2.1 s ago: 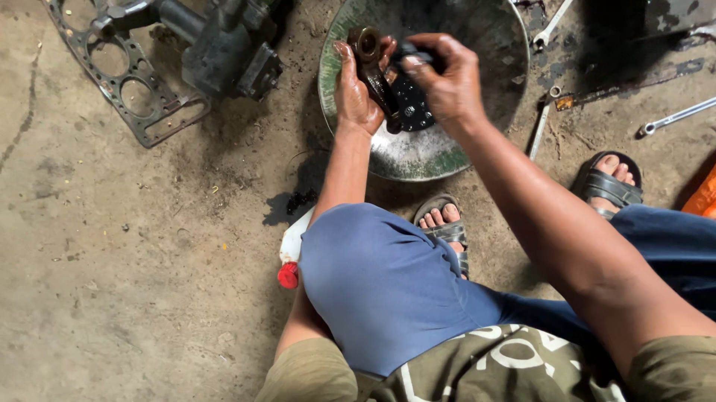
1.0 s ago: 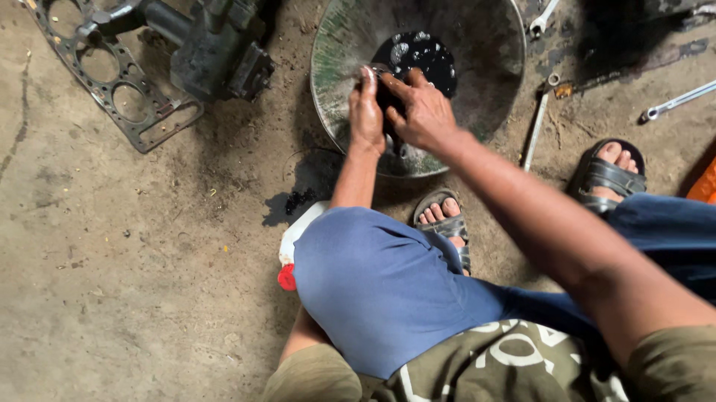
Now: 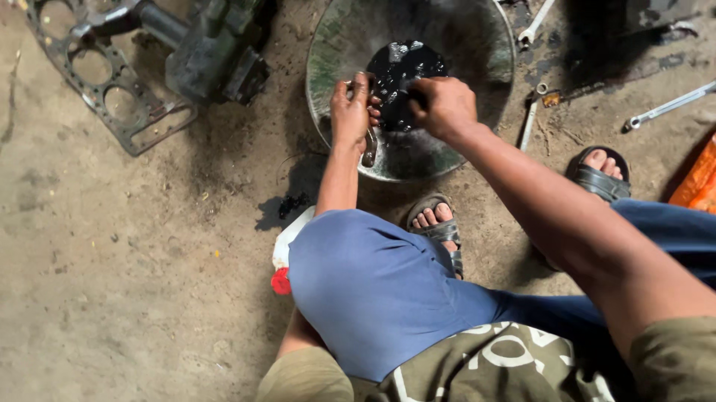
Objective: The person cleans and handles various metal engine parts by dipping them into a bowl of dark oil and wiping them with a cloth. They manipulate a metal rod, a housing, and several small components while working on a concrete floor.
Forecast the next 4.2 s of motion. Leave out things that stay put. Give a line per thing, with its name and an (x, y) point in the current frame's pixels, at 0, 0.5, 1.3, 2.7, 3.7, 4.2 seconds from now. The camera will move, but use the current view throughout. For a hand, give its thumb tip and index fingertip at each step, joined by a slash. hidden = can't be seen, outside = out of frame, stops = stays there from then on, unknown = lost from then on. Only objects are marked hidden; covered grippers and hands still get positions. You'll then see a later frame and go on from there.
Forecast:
short metal lever arm with ring ends: (368, 125) (372, 112) (389, 87) outside outside (403, 21)
dark oil-soaked rag: (415, 96) (399, 78) (415, 81) (467, 104) stops
left hand: (363, 76)/(369, 82) (369, 87)/(372, 78) (391, 104)/(377, 49) (424, 7)/outside (416, 34)/outside (406, 50)/outside
right hand: (410, 106)/(406, 92) (403, 88)/(405, 69) (409, 80)/(414, 70) outside outside outside/(439, 6)

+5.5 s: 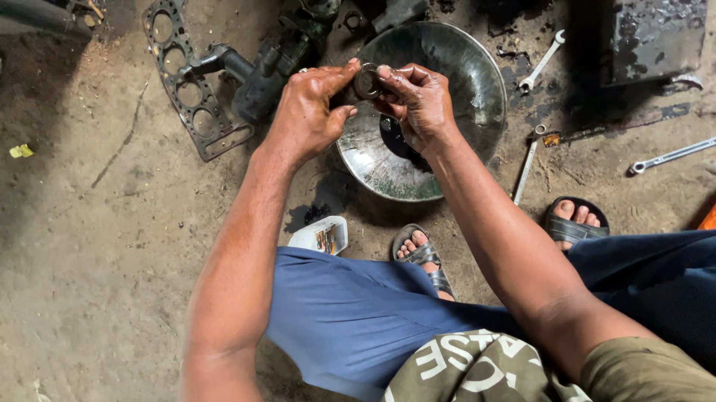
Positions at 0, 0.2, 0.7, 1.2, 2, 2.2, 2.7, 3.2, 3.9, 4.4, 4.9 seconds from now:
short metal lever arm with ring ends: (360, 85) (355, 76) (345, 110) (350, 122) (367, 106) (378, 124) outside outside outside stops
left hand: (351, 110)/(355, 60) (354, 99)/(349, 61) (348, 78)/(367, 86) (358, 88)/(373, 97) (347, 140)/(336, 113) (350, 122)/(332, 99) (343, 116)/(320, 86) (350, 120)/(330, 92) (375, 128)/(357, 99) (399, 136)/(388, 106) (369, 134)/(359, 134)
right hand: (387, 70)/(390, 78) (392, 73)/(389, 63) (375, 94)/(379, 61) (375, 82)/(381, 70) (356, 108)/(355, 101) (394, 126)/(397, 120) outside outside outside outside (498, 25)/(511, 6)

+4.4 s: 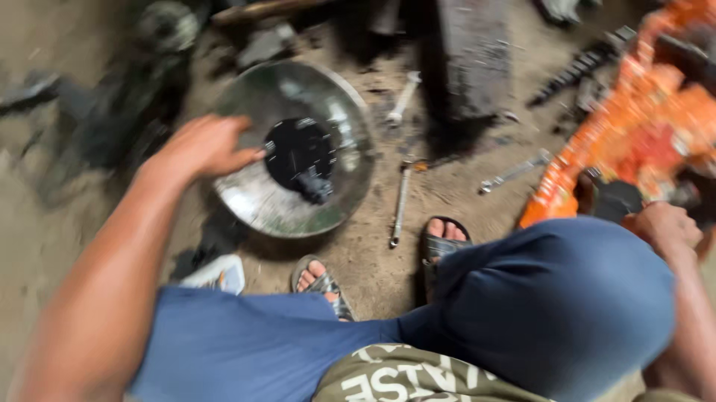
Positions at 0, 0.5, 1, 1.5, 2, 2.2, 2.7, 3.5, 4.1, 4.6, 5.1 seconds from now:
flat black cover plate: (616, 201) hidden hidden hidden (614, 161) stops
left hand: (256, 160)/(244, 126) (228, 151)/(217, 149) (220, 157)/(215, 156) (233, 142)/(229, 138) (211, 128)/(211, 127) (192, 118)/(192, 117) (185, 117)/(186, 117) (227, 113)/(226, 111) (230, 108)/(229, 106) (195, 115)/(195, 114) outside
right hand: (616, 213)/(642, 211) (343, 62)/(354, 46) (272, 3)/outside outside outside (667, 69)/(685, 79) (665, 5)/outside outside outside outside (715, 163)/outside

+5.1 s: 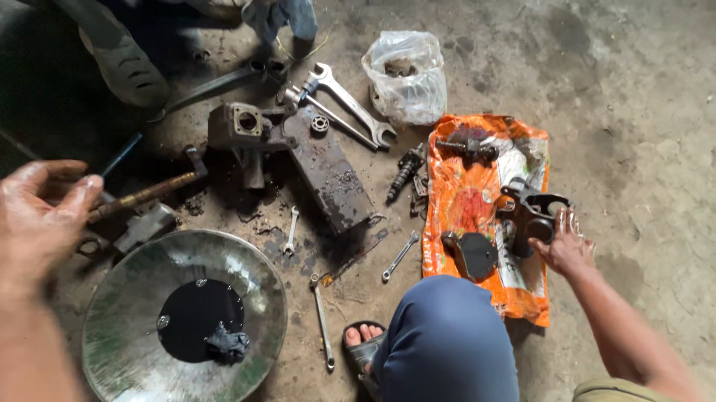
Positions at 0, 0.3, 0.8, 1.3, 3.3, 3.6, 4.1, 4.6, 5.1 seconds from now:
hollow cast metal gearbox housing: (243, 133) (243, 133) (243, 133) (243, 133) (262, 96) (277, 96) (265, 100) (289, 169) (154, 272)
left hand: (99, 182)/(85, 173) (122, 256)/(103, 232) (155, 309)/(152, 285) (154, 301)/(149, 276) (143, 363)/(137, 337) (128, 373)/(116, 352) (144, 351)/(138, 326) (213, 207)/(218, 216) (97, 295)/(104, 281)
right hand: (528, 237)/(562, 203) (527, 238)/(569, 207) (527, 234)/(572, 200) (524, 241)/(576, 203) (264, 108)/(261, 67) (266, 100)/(279, 89) (266, 109)/(268, 97) (309, 202)/(311, 161) (228, 304)/(196, 291)

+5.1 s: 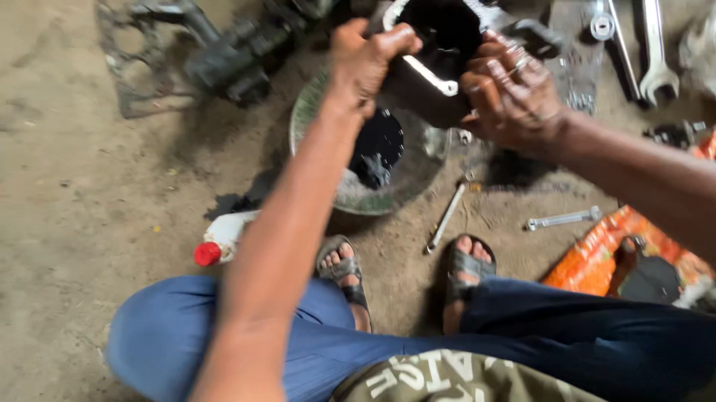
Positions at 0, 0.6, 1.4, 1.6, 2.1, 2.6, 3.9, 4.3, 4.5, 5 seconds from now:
hollow cast metal gearbox housing: (434, 56) (238, 135) (458, 77) (507, 46) (564, 28) outside outside outside outside hidden
brass-coloured shaft with crank end: outside outside outside outside outside outside outside outside outside (400, 33)
left hand: (409, 38)/(407, 37) (222, 118)/(202, 58) (468, 44)/outside (524, 19)/outside (566, 5)/outside (518, 26)/outside (340, 81)/(347, 10) (299, 121)/(280, 88) (301, 115)/(283, 82) (376, 8)/(370, 19)
right hand: (462, 122)/(464, 85) (401, 149)/(400, 110) (520, 66)/(476, 94) (557, 47)/(544, 58) (619, 11)/(618, 24) (605, 10)/outside (470, 12)/outside outside outside (396, 40)/(395, 26)

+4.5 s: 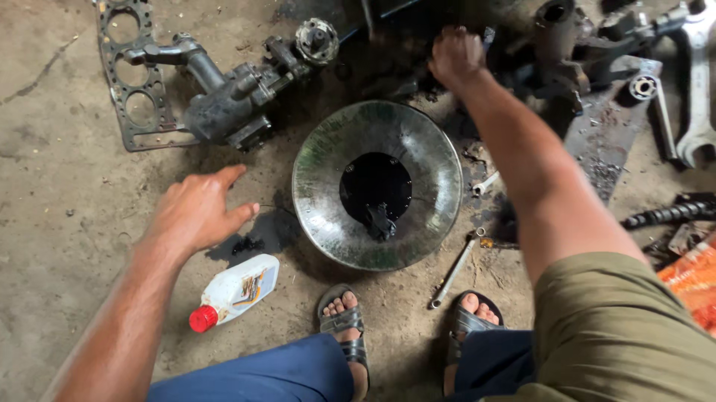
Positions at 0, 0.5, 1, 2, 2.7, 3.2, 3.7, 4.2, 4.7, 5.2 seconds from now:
brass-coloured shaft with crank end: (431, 58) (373, 126) (348, 153) (374, 157) (374, 157) (369, 159) (379, 158) (379, 170) (383, 174) (365, 170)
left hand: (254, 210)/(239, 168) (351, 93)/(344, 101) (338, 117)/(326, 119) (363, 144)/(365, 125) (361, 138)/(363, 139) (357, 163)/(362, 149) (367, 177)/(376, 124) (356, 181)/(369, 128) (359, 165)/(369, 147) (359, 152)/(369, 133)
right hand: (434, 61)/(445, 52) (366, 137)/(367, 119) (405, 143)/(416, 136) (400, 145)/(401, 138) (388, 222)/(388, 201) (382, 152)/(379, 134) (370, 158)/(367, 143) (403, 162)/(404, 157) (395, 203)/(398, 200) (368, 188)/(380, 168)

